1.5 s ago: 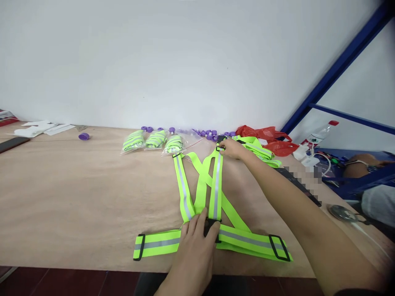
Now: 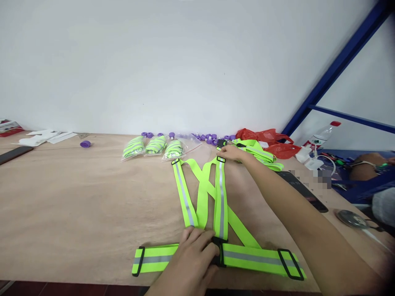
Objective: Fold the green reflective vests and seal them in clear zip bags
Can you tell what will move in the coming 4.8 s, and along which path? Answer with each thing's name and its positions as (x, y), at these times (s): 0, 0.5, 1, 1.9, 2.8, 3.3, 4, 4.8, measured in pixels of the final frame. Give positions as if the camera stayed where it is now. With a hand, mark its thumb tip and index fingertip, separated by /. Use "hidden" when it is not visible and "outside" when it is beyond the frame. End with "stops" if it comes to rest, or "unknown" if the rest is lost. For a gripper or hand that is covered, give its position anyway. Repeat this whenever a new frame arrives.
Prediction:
neon green reflective strap vest: (210, 225) (214, 228) (213, 227) (216, 227) (218, 229) stops
left hand: (212, 264)/(217, 260) (219, 271)/(220, 263) (219, 275)/(222, 262) (220, 274)/(226, 262) (228, 283)/(231, 265) (229, 280)/(236, 257) (231, 279)/(236, 256) (222, 272)/(237, 257)
right hand: (217, 156)/(222, 159) (212, 157)/(215, 156) (213, 155)/(215, 155) unknown

